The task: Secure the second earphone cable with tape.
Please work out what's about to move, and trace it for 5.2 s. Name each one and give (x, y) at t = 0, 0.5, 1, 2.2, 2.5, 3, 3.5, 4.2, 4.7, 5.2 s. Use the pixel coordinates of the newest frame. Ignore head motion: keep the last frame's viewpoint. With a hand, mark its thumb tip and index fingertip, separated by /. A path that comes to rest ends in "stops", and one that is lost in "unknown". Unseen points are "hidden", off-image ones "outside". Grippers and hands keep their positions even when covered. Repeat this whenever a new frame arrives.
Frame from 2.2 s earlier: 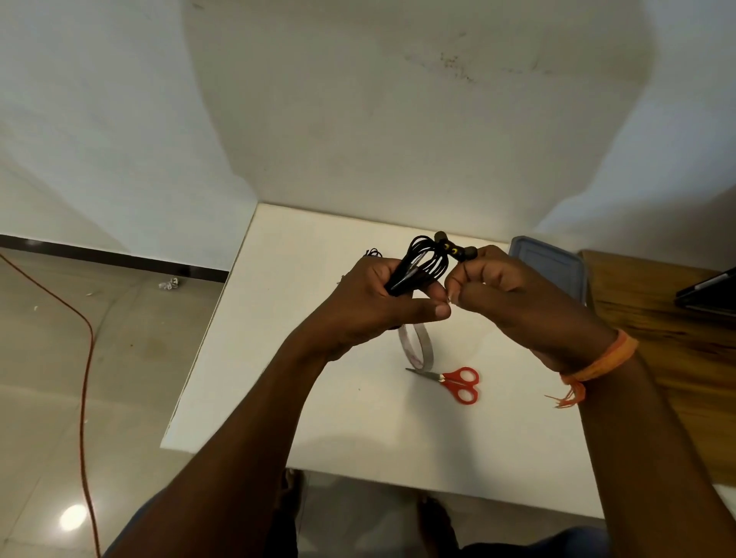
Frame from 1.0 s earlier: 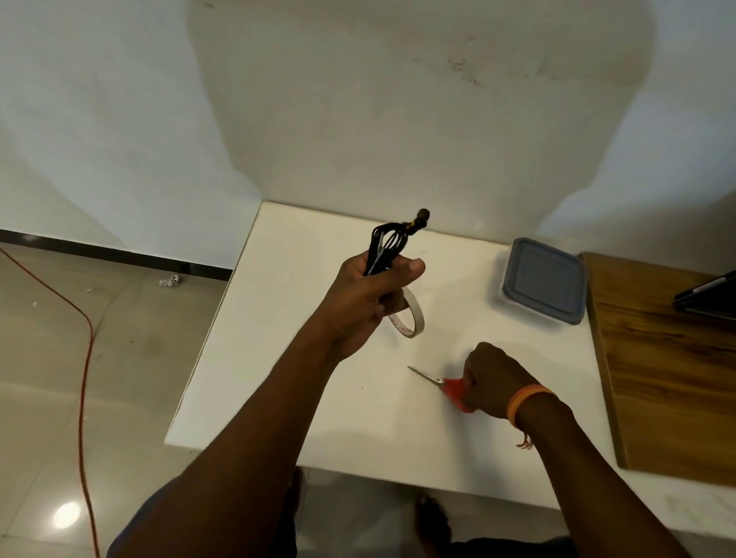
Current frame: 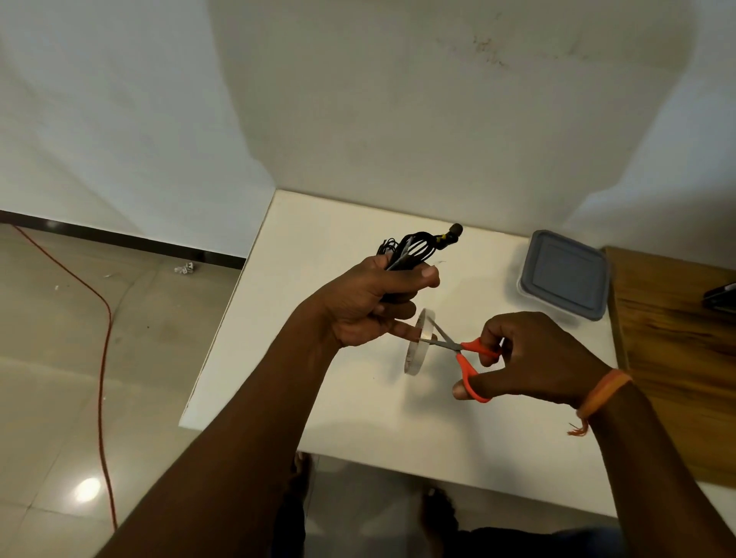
black earphones with yellow accents: (406, 258) (407, 264) (408, 263) (409, 261) (407, 263) (416, 267) (436, 275) (442, 279) (431, 276) (439, 257)
roll of clear tape: (419, 342) (412, 343) (414, 348) (516, 333) (489, 340) stops
red-handled scissors: (462, 351) (452, 352) (452, 356) (547, 361) (536, 363) (540, 364) (540, 364) (540, 364) hidden hidden
left hand: (433, 278)/(433, 285) (437, 287)/(428, 285) (439, 288)/(424, 283) (436, 272)/(436, 280) (438, 277)/(434, 282) (449, 288)/(435, 284) (460, 290)/(449, 298) (463, 299)/(458, 303) (418, 276)/(449, 299) (429, 264)/(454, 274)
right hand: (455, 385)/(482, 363) (451, 385)/(479, 372) (449, 382)/(473, 373) (523, 365)/(564, 383) (519, 375)/(559, 373) (521, 335)/(529, 339) (462, 286)/(458, 284) (474, 287)/(466, 287) (472, 281)/(465, 283) (456, 293)/(452, 295)

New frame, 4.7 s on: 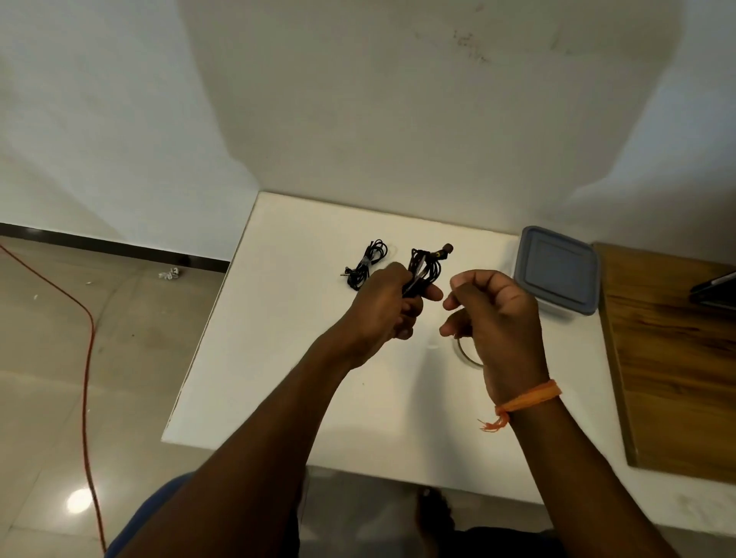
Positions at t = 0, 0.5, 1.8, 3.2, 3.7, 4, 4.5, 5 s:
black earphones with yellow accents: (419, 276) (426, 257) (412, 261) (412, 263) (432, 271) (432, 272) (429, 294) (442, 296)
left hand: (405, 277)/(437, 300) (416, 264)/(442, 274) (427, 264)/(438, 289) (403, 268)/(427, 283) (423, 271)/(433, 297) (421, 273)/(435, 290) (416, 300)/(437, 300) (427, 302)/(433, 315)
right hand: (459, 281)/(452, 284) (444, 294)/(440, 296) (441, 278)/(439, 279) (431, 294)/(427, 296) (426, 293)/(422, 293) (424, 287)/(425, 290) (427, 291)/(420, 304) (428, 294)/(426, 300)

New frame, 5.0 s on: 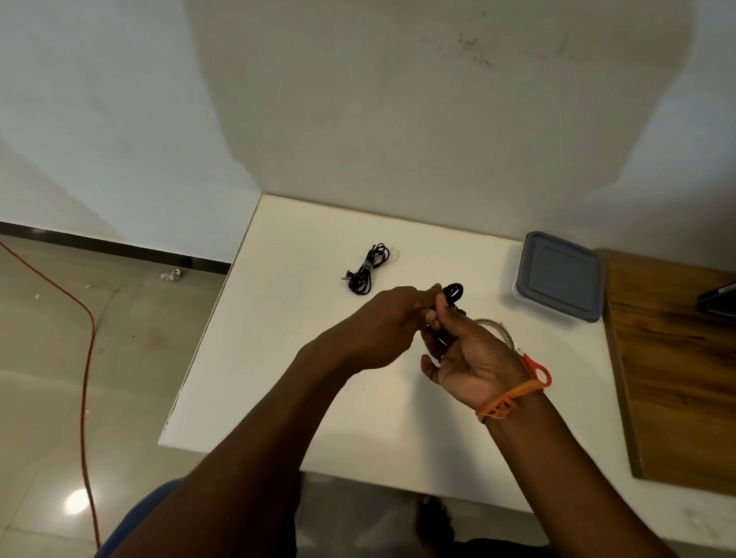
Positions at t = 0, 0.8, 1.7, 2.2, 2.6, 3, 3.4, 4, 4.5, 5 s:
black earphones with yellow accents: (446, 301) (431, 295) (420, 285) (411, 282) (438, 315) (468, 358) (478, 356) (480, 358) (476, 323) (450, 296)
left hand: (430, 307)/(437, 320) (428, 292)/(443, 294) (399, 288)/(405, 308) (395, 288)/(402, 302) (399, 326)/(404, 338) (443, 346)/(454, 356) (444, 349)/(465, 354) (451, 348)/(470, 345) (456, 324)/(466, 325) (435, 303)/(453, 303)
right hand: (432, 299)/(430, 305) (434, 286)/(428, 289) (422, 311)/(451, 283) (415, 313)/(417, 321) (424, 310)/(437, 302) (467, 312)/(464, 317) (455, 322)/(456, 323) (473, 311)/(486, 323) (496, 286)/(474, 296) (520, 282)/(512, 259)

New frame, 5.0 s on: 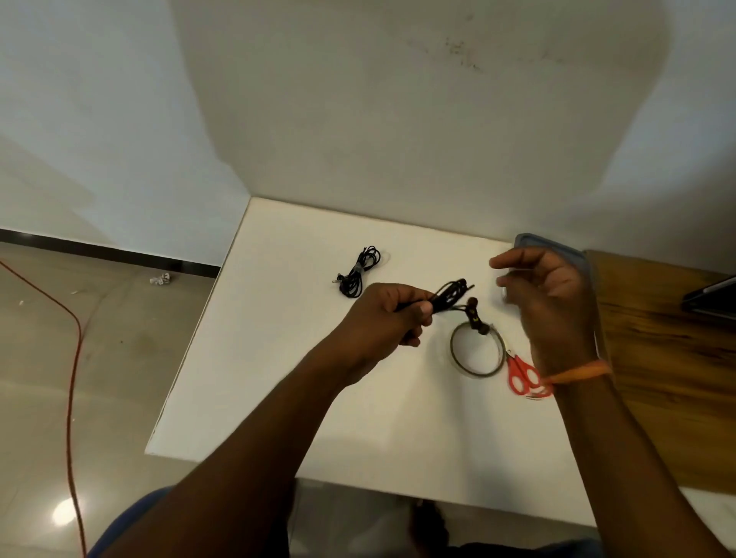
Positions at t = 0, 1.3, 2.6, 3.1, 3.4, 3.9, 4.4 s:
black earphones with yellow accents: (440, 299) (438, 338) (460, 335) (464, 329) (483, 326) (438, 275) (416, 278)
left hand: (426, 306)/(443, 305) (416, 340)/(416, 354) (424, 346)/(431, 345) (433, 330)/(447, 317) (455, 322)/(467, 302) (428, 286)/(436, 285) (407, 282)/(411, 292)
right hand: (510, 284)/(502, 261) (432, 327)/(428, 326) (442, 312)/(473, 290) (450, 302)/(453, 298) (461, 314)/(455, 309) (451, 298)/(434, 292) (447, 307)/(441, 308)

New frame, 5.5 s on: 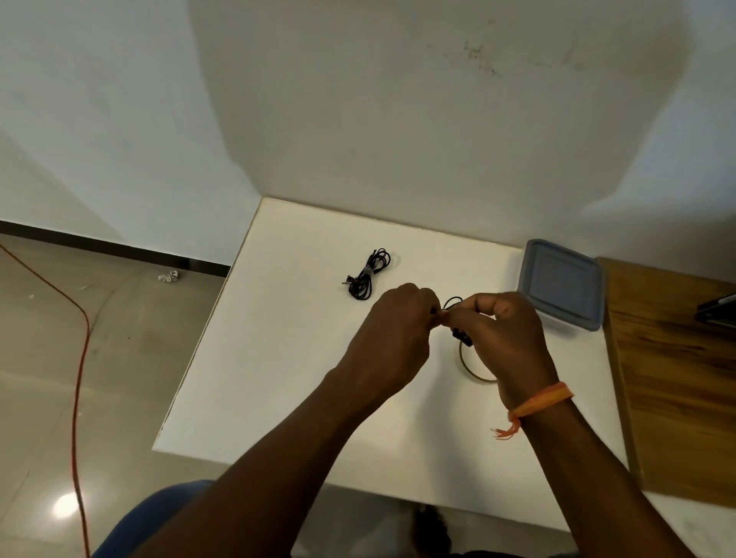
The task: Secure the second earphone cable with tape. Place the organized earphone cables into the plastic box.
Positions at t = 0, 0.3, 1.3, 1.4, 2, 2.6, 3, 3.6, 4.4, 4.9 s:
black earphones with yellow accents: (451, 320) (457, 341) (445, 315) (443, 312) (432, 316) (432, 327) (428, 309) (382, 302) (358, 267) (348, 285)
clear plastic box: (558, 295) (558, 295) (558, 295) (558, 295) (558, 295) (558, 295) (558, 295) (558, 295) (558, 295) (508, 289)
grey plastic lid: (561, 284) (561, 284) (561, 284) (561, 284) (561, 284) (561, 284) (561, 284) (561, 284) (561, 284) (510, 280)
left hand: (432, 306)/(432, 308) (439, 331)/(445, 328) (442, 315)/(439, 320) (442, 312)/(439, 316) (428, 305)/(425, 315) (431, 325)/(449, 333) (426, 314)/(435, 313) (387, 302)/(381, 295) (376, 278)/(374, 279) (419, 282)/(405, 274)
right hand: (445, 309)/(447, 317) (448, 328)/(447, 332) (457, 299)/(437, 302) (454, 302)/(437, 298) (441, 318)/(438, 301) (447, 324)/(444, 310) (440, 311)/(457, 274) (426, 314)/(432, 293) (558, 297)/(543, 317) (536, 308)/(525, 315)

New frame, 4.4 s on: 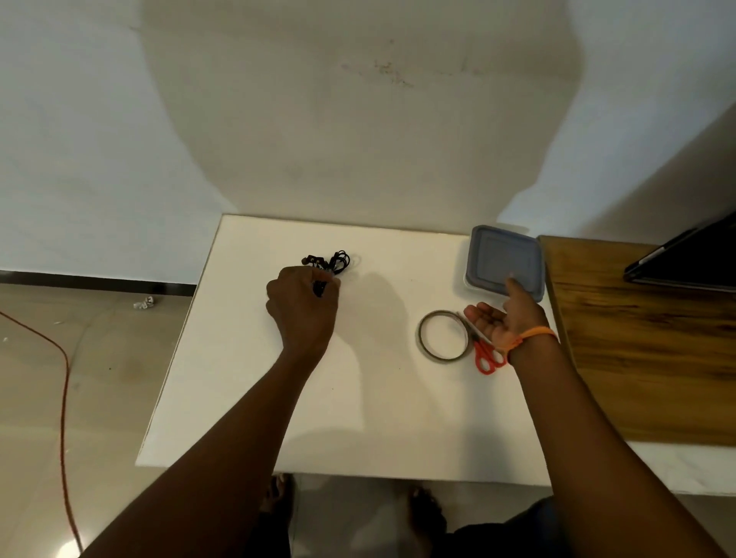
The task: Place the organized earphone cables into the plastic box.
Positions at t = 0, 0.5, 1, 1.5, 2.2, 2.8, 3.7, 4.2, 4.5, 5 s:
black earphones with yellow accents: (315, 270) (307, 288) stops
clear plastic box: (504, 272) (455, 274) (376, 406) (378, 403) (379, 390) (380, 392) (398, 388) (390, 374) stops
grey plastic lid: (505, 262) (455, 265) (376, 399) (377, 395) (379, 382) (381, 385) (394, 335) (309, 360) (299, 368) (304, 378)
left hand: (332, 278)/(331, 279) (368, 276)/(357, 271) (387, 419)/(387, 338) (391, 408)/(402, 327) (389, 380)/(379, 313) (391, 437)/(390, 319) (424, 386)/(392, 297) (285, 336)/(298, 337) (275, 357)/(257, 365) (291, 328)/(283, 319)
right hand: (503, 276)/(494, 296) (481, 288)/(473, 296) (408, 382)/(416, 384) (397, 388)/(404, 354) (411, 374)/(424, 369) (403, 366)/(424, 363) (428, 369)/(440, 343) (431, 371)/(440, 349) (433, 371)/(443, 351) (421, 352)/(438, 345)

